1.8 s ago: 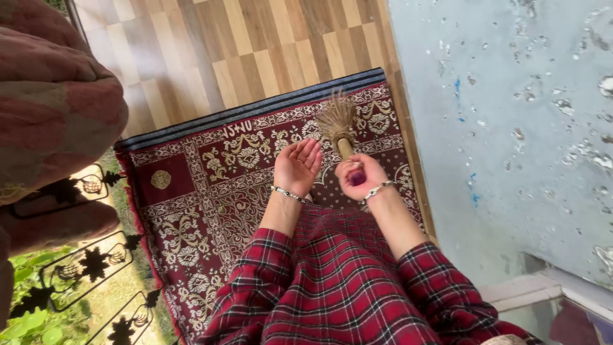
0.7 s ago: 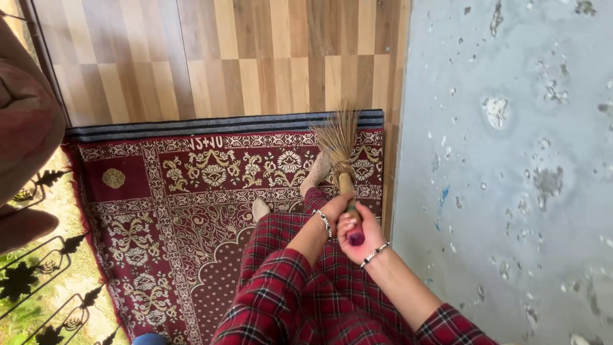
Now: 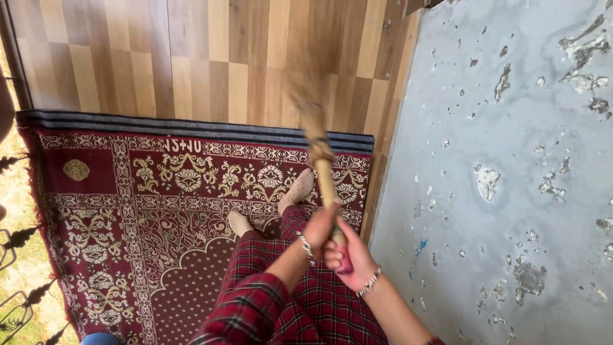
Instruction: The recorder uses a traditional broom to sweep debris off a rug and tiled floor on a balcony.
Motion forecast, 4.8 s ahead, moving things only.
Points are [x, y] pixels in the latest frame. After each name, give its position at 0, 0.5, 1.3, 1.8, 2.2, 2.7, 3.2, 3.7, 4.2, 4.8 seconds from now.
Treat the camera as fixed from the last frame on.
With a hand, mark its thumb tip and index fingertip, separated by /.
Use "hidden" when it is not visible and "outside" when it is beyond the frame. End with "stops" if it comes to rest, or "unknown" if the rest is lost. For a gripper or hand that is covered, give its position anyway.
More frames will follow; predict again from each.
straw broom with pink-tipped handle: [317, 140] [271, 133] [221, 89] [363, 89] [246, 1] outside outside outside outside outside
left hand: [336, 201]/[340, 219] [282, 164]/[291, 178] [255, 131]/[272, 142] [361, 135]/[362, 152] [272, 55]/[285, 75] [388, 47]/[393, 61] outside outside outside outside
right hand: [339, 220]/[335, 239] [284, 167]/[284, 184] [251, 125]/[254, 144] [359, 124]/[345, 129] [280, 43]/[272, 64] [403, 19]/[373, 36] outside outside outside outside

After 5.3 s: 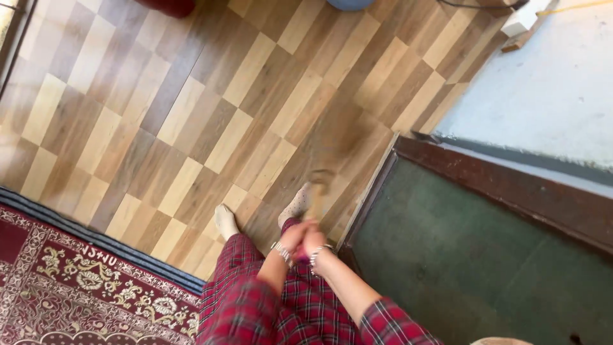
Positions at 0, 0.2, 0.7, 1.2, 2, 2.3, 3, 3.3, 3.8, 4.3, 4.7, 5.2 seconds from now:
straw broom with pink-tipped handle: [322, 175] [245, 160] [365, 181] [247, 158] [251, 265] [195, 228] [233, 257] [182, 244] [266, 319] [252, 295] [274, 333] [204, 274]
left hand: [311, 221]/[318, 226] [285, 193]/[290, 199] [353, 222]/[351, 232] [276, 214]/[280, 219] [247, 292]/[236, 310] [199, 270]/[202, 288] [218, 294]/[222, 305] [198, 291]/[210, 302] outside [247, 337]/outside outside [229, 317]/[236, 323]
right hand: [312, 221]/[304, 233] [295, 191]/[294, 212] [353, 226]/[336, 234] [284, 222]/[275, 241] [231, 299]/[215, 311] [195, 279]/[176, 294] [215, 298]/[201, 309] [211, 296]/[203, 316] outside [252, 340]/[248, 337] outside [229, 336]/[222, 336]

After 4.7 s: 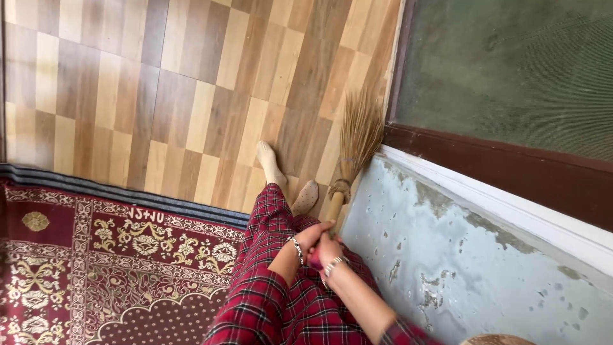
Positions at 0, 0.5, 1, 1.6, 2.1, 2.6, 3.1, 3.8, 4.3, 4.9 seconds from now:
straw broom with pink-tipped handle: [343, 184] [248, 114] [285, 157] [284, 115] [170, 57] [301, 15] outside outside outside [36, 7]
left hand: [333, 221]/[338, 240] [289, 164]/[299, 176] [282, 200]/[293, 211] [285, 158]/[287, 177] [207, 104]/[221, 117] [322, 62]/[322, 85] [173, 2]/[187, 6] [193, 14]/[201, 29] outside outside
right hand: [324, 228]/[317, 236] [296, 173]/[288, 182] [277, 198]/[270, 214] [271, 152]/[254, 159] [205, 102]/[196, 117] [305, 59]/[293, 69] outside/[179, 16] [172, 8]/[159, 22] outside outside

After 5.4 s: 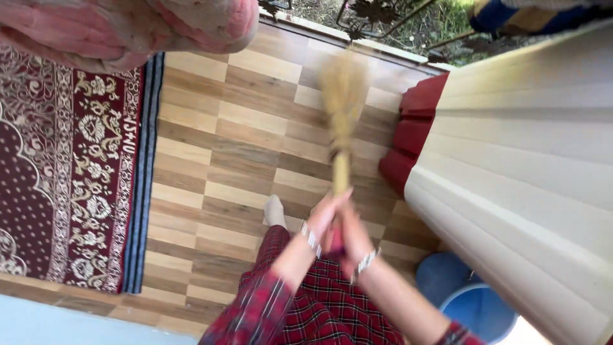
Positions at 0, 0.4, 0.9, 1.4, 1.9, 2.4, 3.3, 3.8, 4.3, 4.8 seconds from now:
straw broom with pink-tipped handle: [341, 144] [272, 211] [299, 147] [352, 109] [233, 239] [265, 86] [296, 95] [309, 151] [296, 169] [298, 119]
left hand: [348, 190]/[347, 199] [324, 216]/[329, 222] [332, 190]/[333, 202] [375, 147]/[374, 161] [280, 254]/[287, 266] [294, 133]/[288, 144] [307, 142]/[314, 160] [338, 190]/[337, 201] [317, 221]/[314, 221] [324, 164]/[312, 167]
right hand: [345, 201]/[333, 209] [325, 224]/[328, 227] [332, 205]/[336, 225] [365, 156]/[362, 167] [282, 260]/[288, 275] [277, 142]/[269, 153] [311, 156]/[294, 171] [334, 204]/[327, 210] [316, 234]/[302, 243] [322, 177]/[321, 191]

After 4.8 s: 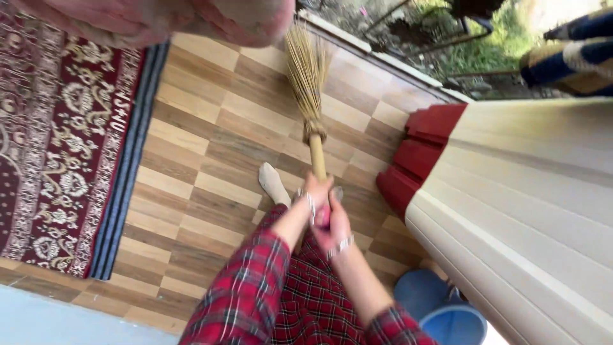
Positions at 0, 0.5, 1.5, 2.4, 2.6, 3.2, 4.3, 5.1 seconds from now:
straw broom with pink-tipped handle: [313, 127] [310, 151] [336, 125] [336, 143] [323, 190] [336, 147] [328, 262] outside
left hand: [333, 176]/[318, 176] [327, 195]/[322, 200] [348, 173]/[341, 183] [348, 189]/[340, 195] [328, 243]/[319, 246] [339, 187]/[334, 193] [304, 268]/[320, 263] outside
right hand: [333, 191]/[331, 206] [326, 207]/[320, 219] [342, 179]/[335, 188] [346, 199]/[338, 208] [325, 256]/[314, 269] [339, 200]/[326, 212] [340, 270]/[341, 285] outside

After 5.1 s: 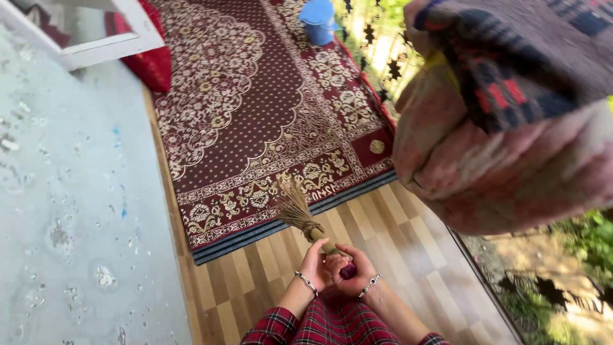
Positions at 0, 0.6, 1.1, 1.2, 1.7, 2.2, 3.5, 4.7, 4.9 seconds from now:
straw broom with pink-tipped handle: [312, 230] [284, 159] [263, 93] [258, 79] [229, 27] outside outside outside outside
left hand: [323, 237]/[340, 254] [282, 160]/[300, 164] [262, 97]/[279, 109] [257, 84]/[273, 97] [213, 38]/[247, 42] outside outside outside outside
right hand: [338, 243]/[341, 253] [295, 156]/[301, 158] [271, 90]/[273, 91] [263, 77]/[267, 79] [238, 29]/[241, 30] outside outside outside outside

